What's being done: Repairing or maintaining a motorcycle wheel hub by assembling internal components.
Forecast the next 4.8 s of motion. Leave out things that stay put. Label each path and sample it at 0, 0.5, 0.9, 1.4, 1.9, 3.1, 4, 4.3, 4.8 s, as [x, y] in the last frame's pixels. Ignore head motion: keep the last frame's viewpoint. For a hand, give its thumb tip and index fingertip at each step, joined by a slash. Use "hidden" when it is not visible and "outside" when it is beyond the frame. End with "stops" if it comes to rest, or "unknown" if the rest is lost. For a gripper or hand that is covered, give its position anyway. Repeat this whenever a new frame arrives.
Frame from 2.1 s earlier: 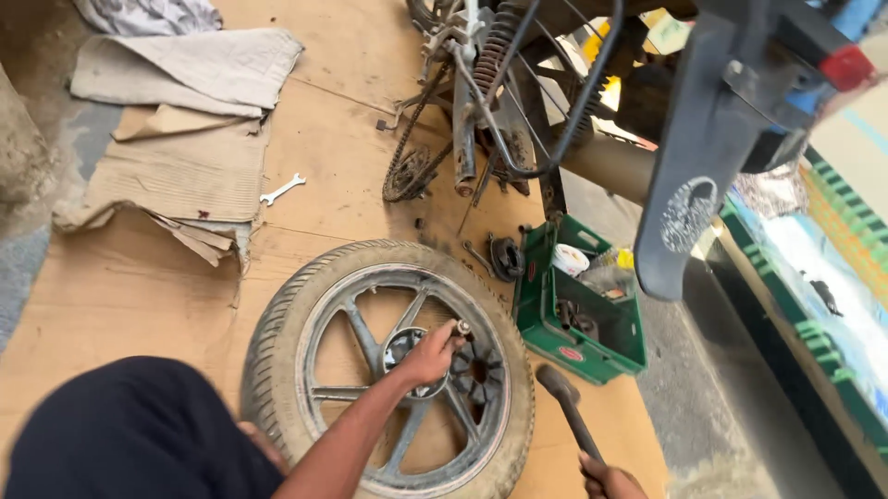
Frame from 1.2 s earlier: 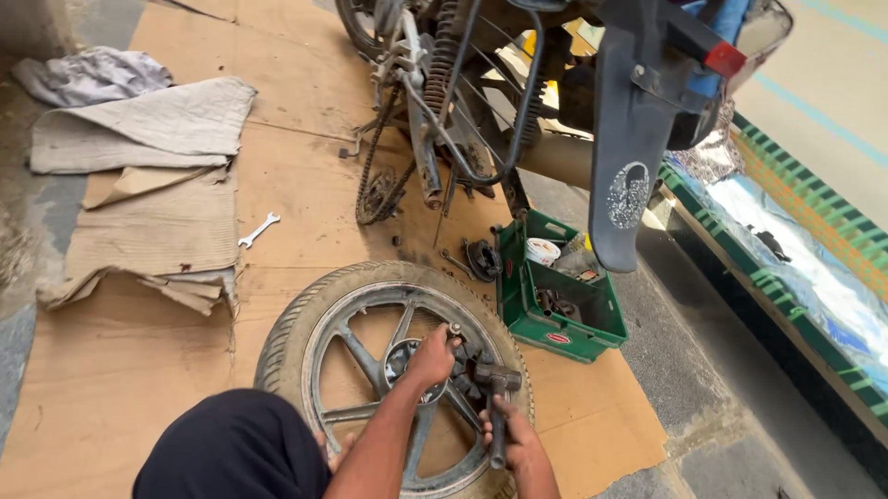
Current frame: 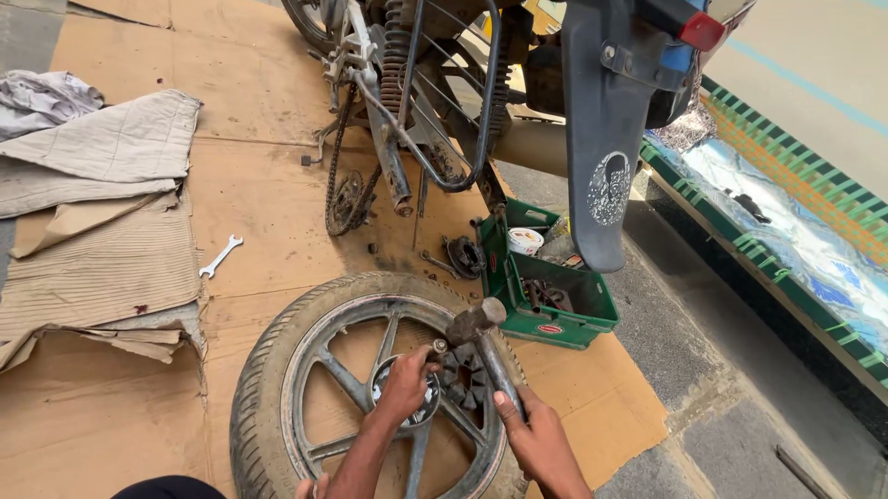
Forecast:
hammer: [486, 342] [475, 340] [479, 343] [473, 352] [476, 349] [473, 348] [477, 342] [476, 361] [470, 345]
metal drift rod: [430, 359] [430, 359] [429, 361] [427, 364] [430, 362] [429, 364] [421, 368] [420, 379] [426, 369]
left hand: [422, 371]/[435, 356] [425, 364]/[442, 351] [425, 363]/[440, 347] [418, 373]/[437, 355] [425, 367]/[437, 358] [430, 368]/[437, 352] [395, 374]/[411, 355] [405, 383]/[417, 368] [414, 399]/[417, 376]
right hand: [498, 394]/[502, 404] [493, 391]/[497, 404] [498, 391]/[510, 408] [496, 398]/[508, 412] [497, 394]/[508, 407] [491, 395]/[494, 414] [500, 394]/[488, 415] [501, 408]/[491, 425] [494, 394]/[485, 413]

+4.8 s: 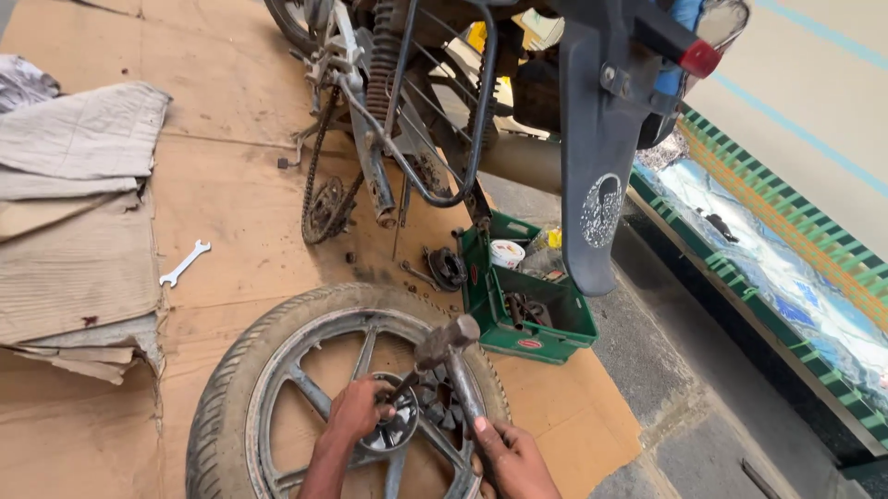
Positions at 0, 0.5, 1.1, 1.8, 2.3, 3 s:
left hand: [392, 415]/[395, 391] [398, 404]/[395, 391] [401, 397]/[395, 392] [397, 400]/[391, 394] stops
right hand: [479, 417]/[468, 436] [476, 422]/[467, 440] [476, 420]/[469, 434] [471, 426]/[465, 437] [476, 435]/[471, 437] [470, 426]/[469, 434]

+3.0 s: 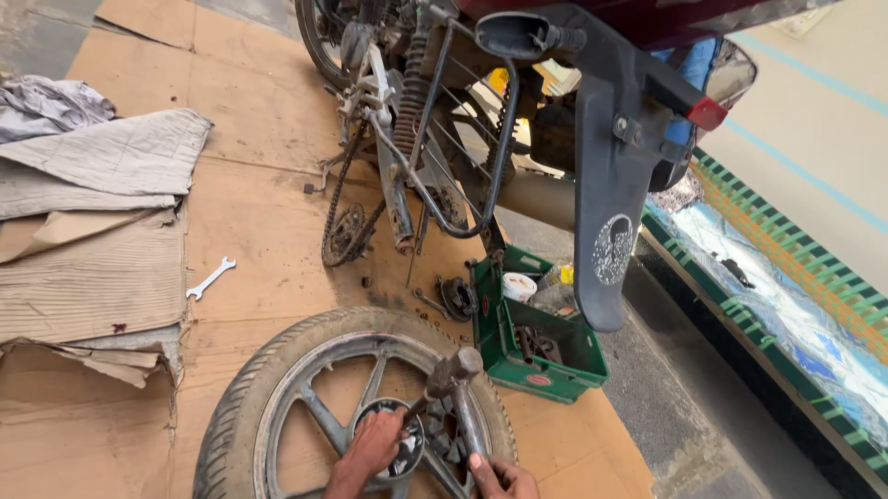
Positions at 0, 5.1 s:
hammer: [461, 394] outside
metal drift rod: [415, 409] [396, 397]
left hand: [403, 432]/[397, 422] [415, 375]/[417, 353]

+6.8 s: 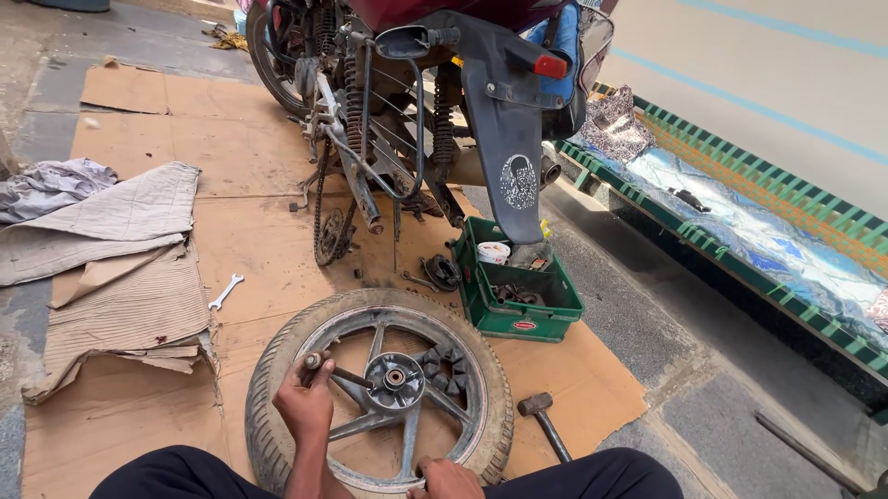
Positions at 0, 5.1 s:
metal drift rod: [341, 373] [404, 445]
left hand: [329, 362]/[320, 353] outside
right hand: [412, 493]/[426, 471] [408, 421]/[400, 418]

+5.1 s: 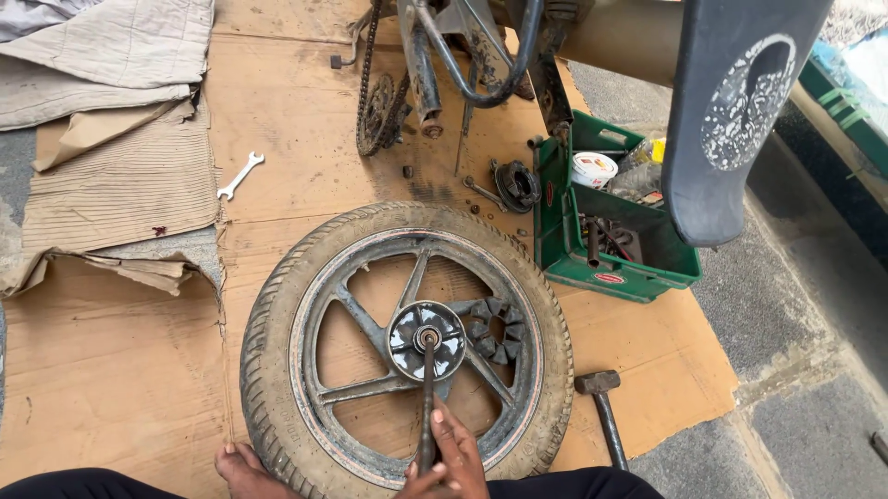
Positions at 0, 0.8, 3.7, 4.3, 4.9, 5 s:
metal drift rod: [427, 409] [483, 306] [461, 447] hidden hidden hidden
small metal bearing ring: hidden hidden [431, 352] [430, 348] [453, 354] [459, 354]
left hand: outside/[461, 484] [510, 305]/[503, 270] [450, 460]/[466, 444] [446, 443]/[449, 434] [438, 435]/[434, 434] [442, 432]/[450, 428]
right hand: [436, 415]/[427, 394] [436, 404]/[421, 404] [423, 367]/[435, 347] [423, 368]/[433, 344] [443, 358]/[449, 340] [452, 359]/[456, 344]

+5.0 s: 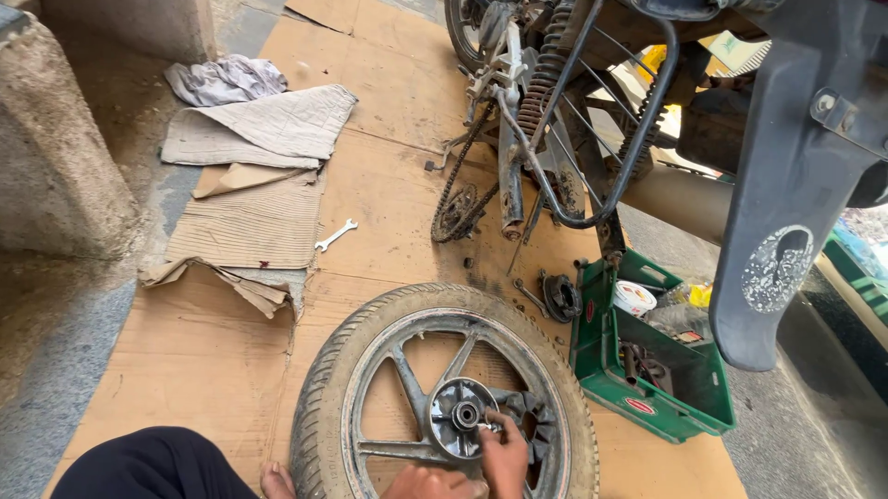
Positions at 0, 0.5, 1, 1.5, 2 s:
small metal bearing ring: [490, 427] [485, 478] [477, 475] [470, 473] [464, 467]
left hand: [470, 491]/[476, 491] [464, 496]/[469, 451] [454, 480]/[480, 446] [448, 470]/[467, 442] [448, 466]/[466, 438]
right hand: [483, 429]/[489, 416] [493, 475]/[491, 465] [463, 473]/[474, 470] [461, 473]/[478, 461] [458, 471]/[474, 456]

